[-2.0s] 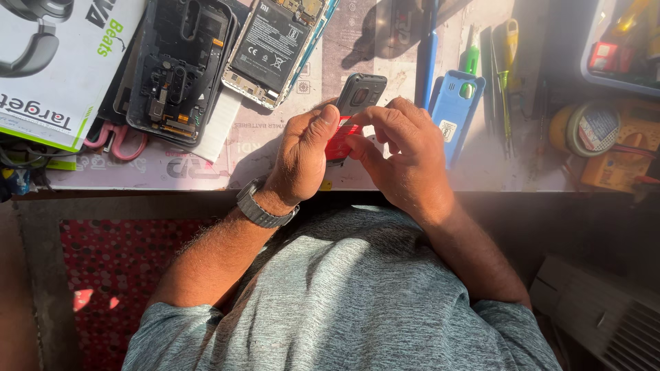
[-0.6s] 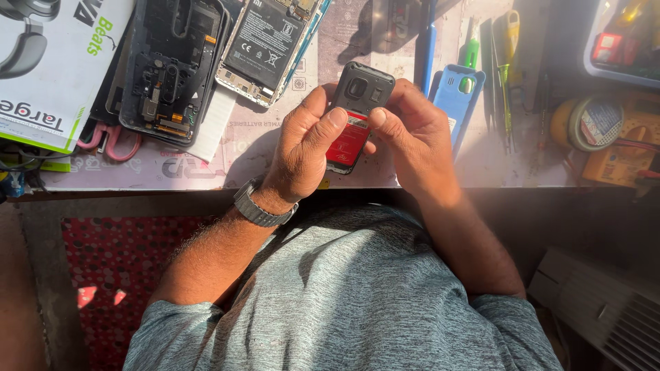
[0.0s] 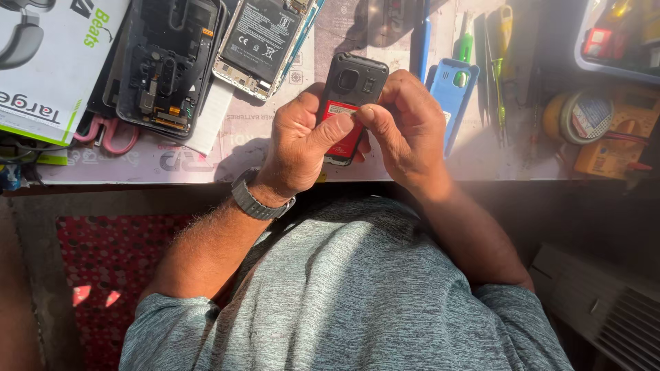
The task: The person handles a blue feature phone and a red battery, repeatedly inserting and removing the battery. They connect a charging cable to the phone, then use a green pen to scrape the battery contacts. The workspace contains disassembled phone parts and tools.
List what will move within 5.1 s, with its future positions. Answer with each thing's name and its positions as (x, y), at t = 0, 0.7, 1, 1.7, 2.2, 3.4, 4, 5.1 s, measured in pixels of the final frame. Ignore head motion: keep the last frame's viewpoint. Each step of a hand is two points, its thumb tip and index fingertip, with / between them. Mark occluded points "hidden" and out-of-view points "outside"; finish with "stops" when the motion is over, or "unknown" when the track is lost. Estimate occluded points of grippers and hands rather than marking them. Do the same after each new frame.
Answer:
blue feature phone: (348, 108) (349, 73) (350, 103) (366, 97) (353, 109) (371, 105) hidden (346, 92)
red battery: (341, 132) (351, 124) (356, 120) hidden hidden (367, 126) hidden hidden
left hand: (348, 116)/(360, 107) (307, 58)/(389, 44) (302, 47)/(393, 50) (364, 86)/(390, 67) (296, 34)/(395, 33) (348, 66)/(402, 47) (312, 78)/(355, 25) (346, 49)/(354, 35)
right hand: (364, 113)/(372, 106) (336, 189)/(377, 96) (344, 177)/(381, 98) (377, 123)/(396, 82) (326, 207)/(360, 56) (309, 200)/(304, 29) (292, 177)/(334, 59) (362, 141)/(341, 107)

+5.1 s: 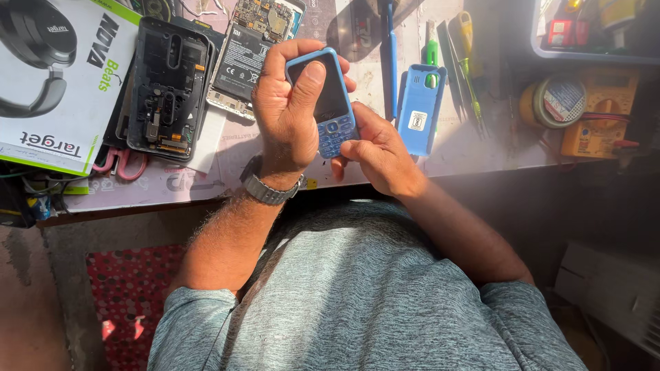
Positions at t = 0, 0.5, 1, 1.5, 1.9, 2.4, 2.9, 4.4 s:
blue feature phone: (324, 103) (332, 105) (337, 97) stops
left hand: (315, 66)/(321, 54) (321, 84)/(321, 41) (320, 113)/(333, 82) stops
right hand: (345, 146)/(324, 118) (352, 130)/(328, 118) (355, 123)/(331, 108) (356, 124)/(333, 108) stops

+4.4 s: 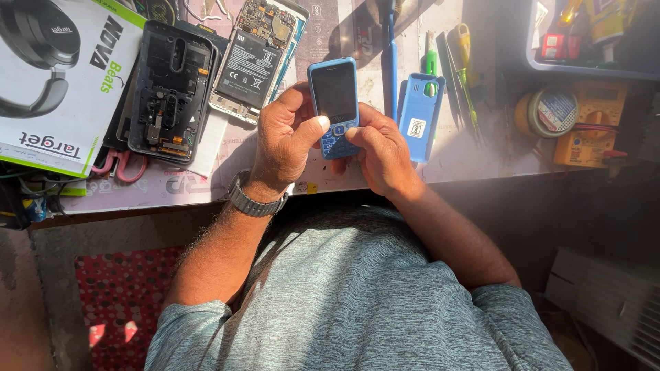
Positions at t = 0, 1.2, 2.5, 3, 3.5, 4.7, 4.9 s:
left hand: (323, 120)/(330, 88) (329, 121)/(329, 89) (337, 129)/(336, 102) (330, 132)/(327, 100) stops

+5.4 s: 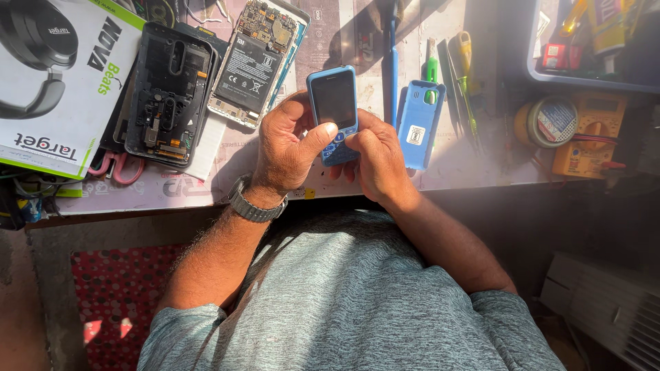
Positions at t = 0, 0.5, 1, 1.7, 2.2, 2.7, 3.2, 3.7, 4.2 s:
blue feature phone: (335, 114) (335, 115) (334, 116) (334, 115) (335, 116) (333, 115) (320, 102) (329, 125) (335, 127)
blue phone back cover: (420, 125) (420, 125) (420, 125) (420, 125) (420, 125) (420, 125) (429, 108) (447, 118) (447, 118)
left hand: (333, 130)/(331, 97) (333, 130)/(332, 97) (333, 131)/(333, 96) (333, 130)/(332, 96) (333, 131)/(332, 95) (329, 129)/(331, 99) (316, 109)/(318, 94) (314, 113)/(343, 95) (318, 115)/(356, 130)
right hand: (353, 139)/(330, 128) (353, 139)/(330, 128) (354, 139)/(330, 129) (355, 139)/(329, 129) (354, 140)/(328, 130) (351, 141)/(326, 127) (408, 123)/(417, 104) (348, 156)/(354, 126) (342, 159)/(344, 132)

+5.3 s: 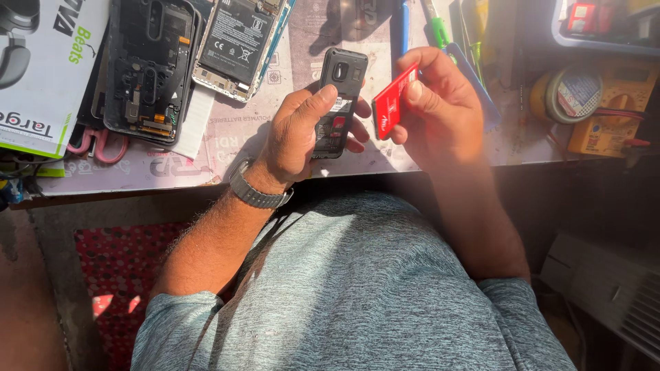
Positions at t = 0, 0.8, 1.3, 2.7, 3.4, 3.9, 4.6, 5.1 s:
blue feature phone: (336, 103) (339, 103) (340, 107) (330, 76) (348, 79) (348, 89) (355, 108) (353, 109)
red battery: (394, 101) (381, 112) (354, 126) hidden hidden hidden hidden hidden
left hand: (326, 90)/(362, 98) (323, 85)/(364, 90) (306, 84)/(357, 100) (333, 84)/(317, 52) (320, 86)/(344, 41) (340, 107)/(343, 47) (352, 136)/(353, 88) (349, 140)/(355, 81)
right hand: (411, 85)/(399, 73) (396, 110)/(393, 71) (368, 128)/(382, 103) (351, 117)/(367, 65) (373, 116)/(359, 97) (377, 116)/(357, 115) (379, 112)/(377, 127) (375, 119)/(375, 130)

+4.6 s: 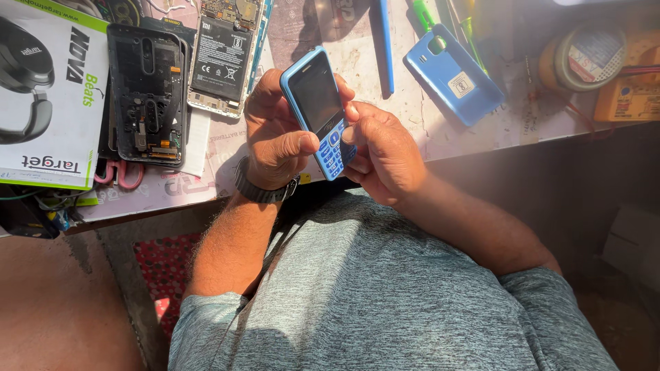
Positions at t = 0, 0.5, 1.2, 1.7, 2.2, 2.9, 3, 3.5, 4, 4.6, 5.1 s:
left hand: (315, 144)/(310, 96) (313, 148)/(309, 89) (306, 148)/(310, 89) (306, 148)/(306, 93) (305, 147)/(306, 97) (305, 151)/(309, 95) (306, 151)/(310, 95) (307, 151)/(310, 98) (308, 151)/(308, 98) (308, 152)/(307, 100) (306, 123)/(309, 84)
right hand: (352, 112)/(352, 127) (348, 120)/(350, 131) (347, 121)/(341, 132) (344, 123)/(346, 132) (342, 130)/(341, 135) (344, 128)/(342, 134) (345, 127)/(343, 135) (345, 123)/(343, 139) (344, 138)/(344, 138) (345, 140)/(343, 137) (351, 130)/(352, 126)

